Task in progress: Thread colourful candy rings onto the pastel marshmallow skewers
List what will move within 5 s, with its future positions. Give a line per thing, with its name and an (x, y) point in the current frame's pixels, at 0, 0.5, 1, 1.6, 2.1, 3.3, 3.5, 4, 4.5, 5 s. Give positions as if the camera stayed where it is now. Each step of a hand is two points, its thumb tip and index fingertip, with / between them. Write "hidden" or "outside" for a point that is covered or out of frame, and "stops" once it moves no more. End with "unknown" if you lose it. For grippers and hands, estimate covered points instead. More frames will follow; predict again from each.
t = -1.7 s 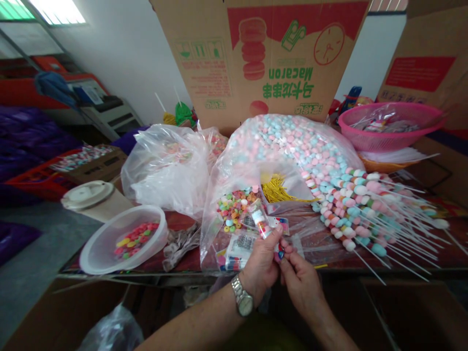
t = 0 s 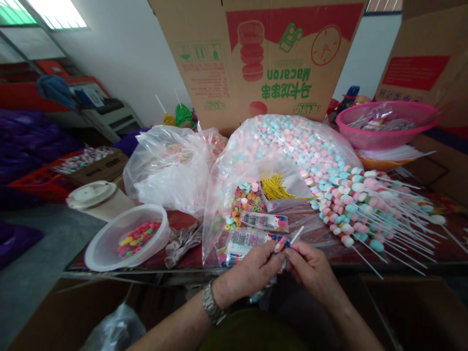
wrapped marshmallow skewer: (272, 259) (253, 287) (248, 252) (244, 248) (254, 264) (249, 248) (241, 250) (324, 257) hidden hidden
gold twist tie: hidden hidden (283, 195) (289, 199) (266, 246) hidden hidden hidden hidden hidden
clear printed candy wrapper: (264, 221) (264, 221) (264, 221) (264, 221) (264, 221) (264, 221) (264, 221) (264, 221) (267, 218) (274, 233)
left hand: (287, 255)/(289, 266) (285, 280)/(277, 294) (263, 245)/(265, 251) (256, 227)/(257, 232) (267, 249)/(274, 256) (206, 243)/(225, 266) (250, 263)/(252, 278) (305, 281)/(295, 287) (258, 217)/(254, 219) (262, 229)/(267, 219)
right hand: (285, 251)/(286, 264) (285, 276)/(275, 276) (285, 202)/(284, 213) (290, 201)/(290, 210) (268, 243)/(275, 263) (248, 252)/(251, 272) (246, 253)/(249, 275) (322, 267)/(321, 259) unknown

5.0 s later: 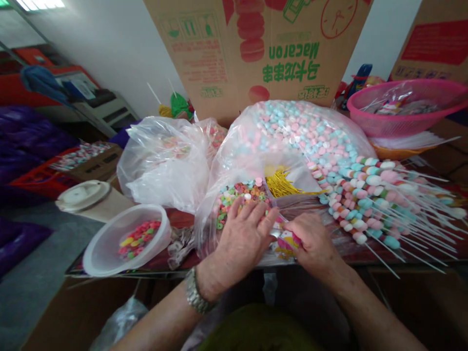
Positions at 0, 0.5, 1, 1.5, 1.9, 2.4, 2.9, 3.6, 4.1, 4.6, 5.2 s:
clear printed candy wrapper: (282, 232) (297, 244) (301, 258) (300, 245) (300, 250) (293, 243) (287, 238) (288, 251) (289, 251) (281, 225) (261, 217)
pastel marshmallow skewer: hidden hidden hidden hidden (356, 229) (356, 231) (337, 242) (326, 263) (323, 260) (308, 249) (277, 240)
left hand: (269, 229)/(274, 218) (287, 242)/(288, 227) (297, 261)/(295, 262) (294, 251)/(288, 263) (296, 261)/(292, 260) (286, 247)/(287, 258) (279, 241)/(283, 244) (303, 282)/(297, 238) (307, 291)/(289, 257) (328, 280)/(323, 235) (265, 197)/(272, 210)
right hand: (286, 233)/(279, 233) (306, 244)/(304, 249) (309, 257)/(315, 273) (343, 237)/(336, 221) (316, 246)/(320, 262) (364, 227)/(366, 231) (385, 270)/(368, 257) (379, 280)/(358, 276) (383, 281)/(359, 267) (322, 269)/(317, 280) (305, 271)/(293, 266)

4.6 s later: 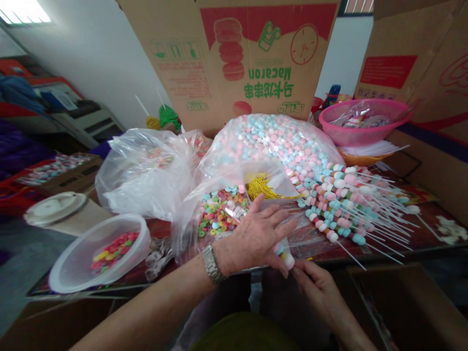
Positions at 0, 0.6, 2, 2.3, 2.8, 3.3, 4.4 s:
clear printed candy wrapper: (256, 229) (235, 223) (231, 235) (236, 228) (239, 228) (238, 230) (244, 229)
pastel marshmallow skewer: (279, 250) (251, 243) (238, 253) (244, 242) (245, 236) (246, 240) (251, 237)
left hand: (293, 276)/(291, 235) (239, 203)/(246, 215) (222, 207)/(238, 207) (236, 208)/(248, 214) (237, 212)/(247, 214) (231, 206)/(236, 215) (239, 214)/(248, 216)
right hand: (295, 268)/(291, 279) (278, 272)/(270, 268) (252, 282)/(246, 299) (258, 263)/(256, 280) (272, 271)/(269, 288) (280, 275)/(273, 273) (281, 271)/(278, 282)

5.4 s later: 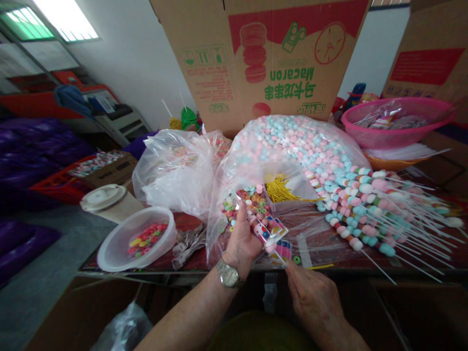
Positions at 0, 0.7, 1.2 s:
clear printed candy wrapper: (255, 222) (264, 225) (274, 216)
pastel marshmallow skewer: (260, 231) (266, 229) (277, 220)
left hand: (242, 201)/(254, 213) (254, 209)/(273, 226) (303, 255)/(305, 263)
right hand: (294, 273)/(284, 267) (286, 256)/(280, 269) (297, 244)/(288, 250)

